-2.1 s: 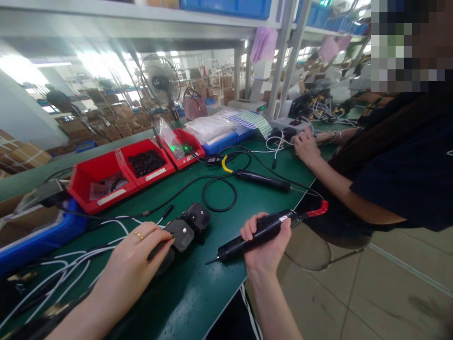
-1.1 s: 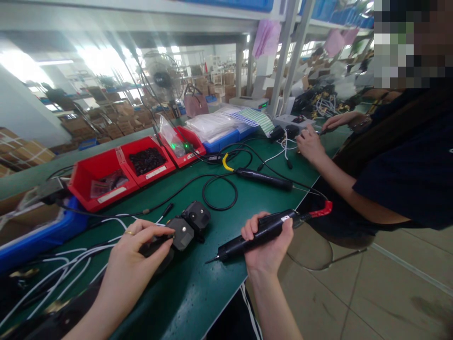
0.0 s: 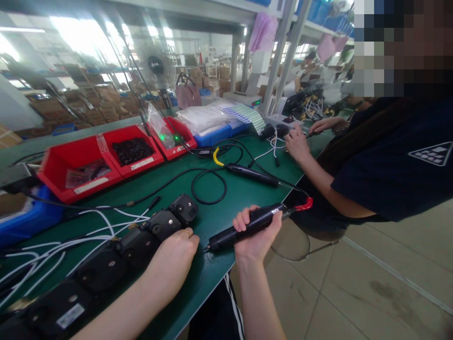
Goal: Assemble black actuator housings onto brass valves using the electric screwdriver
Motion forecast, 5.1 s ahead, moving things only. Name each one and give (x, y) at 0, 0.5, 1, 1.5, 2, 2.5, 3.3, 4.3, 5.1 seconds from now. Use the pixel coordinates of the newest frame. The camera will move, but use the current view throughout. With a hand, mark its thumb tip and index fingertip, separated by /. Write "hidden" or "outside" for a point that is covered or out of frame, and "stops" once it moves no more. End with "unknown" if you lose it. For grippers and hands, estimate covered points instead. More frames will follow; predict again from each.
black electric screwdriver with red cord end: (248, 227) (248, 227) (247, 228) (248, 227) (247, 228) (232, 263) (210, 270) (171, 292) hidden
left hand: (185, 243)/(194, 255) (165, 238)/(168, 239) (158, 231)/(158, 238) (158, 229)/(157, 236) (154, 226)/(151, 226) (159, 228)/(169, 209) (158, 230)/(170, 209) (165, 234)/(176, 208) (137, 262)/(150, 228)
right hand: (281, 209)/(253, 211) (280, 210)/(252, 211) (280, 211)/(252, 213) (281, 211)/(252, 213) (282, 212)/(253, 212) (302, 304)/(217, 234) (293, 338)/(191, 243) (178, 319)/(159, 254) unknown

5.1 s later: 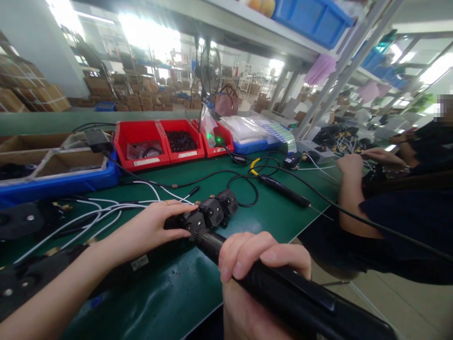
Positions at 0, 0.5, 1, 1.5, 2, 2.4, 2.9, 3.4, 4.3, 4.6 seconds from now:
black electric screwdriver with red cord end: (283, 293) (277, 289) (278, 296) (272, 289) (268, 307) (228, 320) (185, 313) (170, 315) outside hidden
left hand: (192, 233)/(200, 209) (193, 232)/(201, 209) (193, 232)/(199, 208) (193, 229)/(202, 210) (176, 240)/(182, 202) (164, 240)/(174, 215) (160, 239)/(175, 215) (160, 239)/(176, 214) (157, 243)/(174, 211) (125, 267)/(143, 226)
right hand: (320, 314)/(268, 270) (311, 310)/(260, 263) outside/(263, 271) (276, 272)/(252, 261) outside/(274, 287) unknown

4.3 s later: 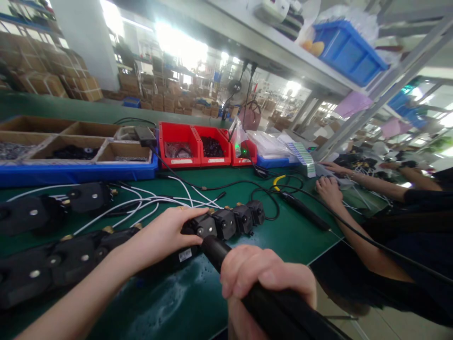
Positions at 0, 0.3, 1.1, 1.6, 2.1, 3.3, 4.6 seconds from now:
black electric screwdriver with red cord end: (263, 300) (225, 318) (191, 323) outside outside hidden hidden
left hand: (198, 236)/(212, 210) (173, 252)/(185, 218) (175, 247)/(191, 228) (164, 262)/(183, 221) (148, 263)/(172, 238) (112, 271)/(139, 230) (118, 263)/(139, 236)

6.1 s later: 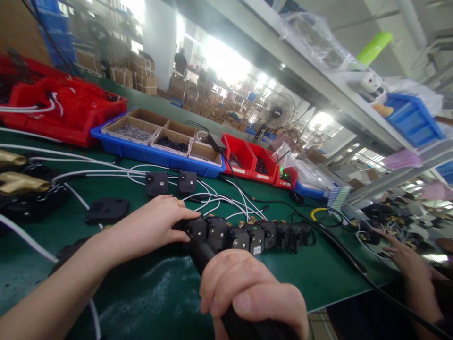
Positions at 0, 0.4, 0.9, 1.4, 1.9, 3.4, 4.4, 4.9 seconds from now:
black electric screwdriver with red cord end: (232, 304) (228, 316) hidden (172, 328) (173, 331) hidden hidden hidden
left hand: (187, 236)/(201, 220) (186, 237)/(201, 221) (164, 236)/(179, 212) (162, 233)/(179, 214) (161, 234)/(180, 222) (128, 248)/(148, 224) (91, 280)/(111, 237) (83, 284)/(103, 233)
right hand: (271, 328)/(239, 317) (232, 332)/(217, 322) unknown

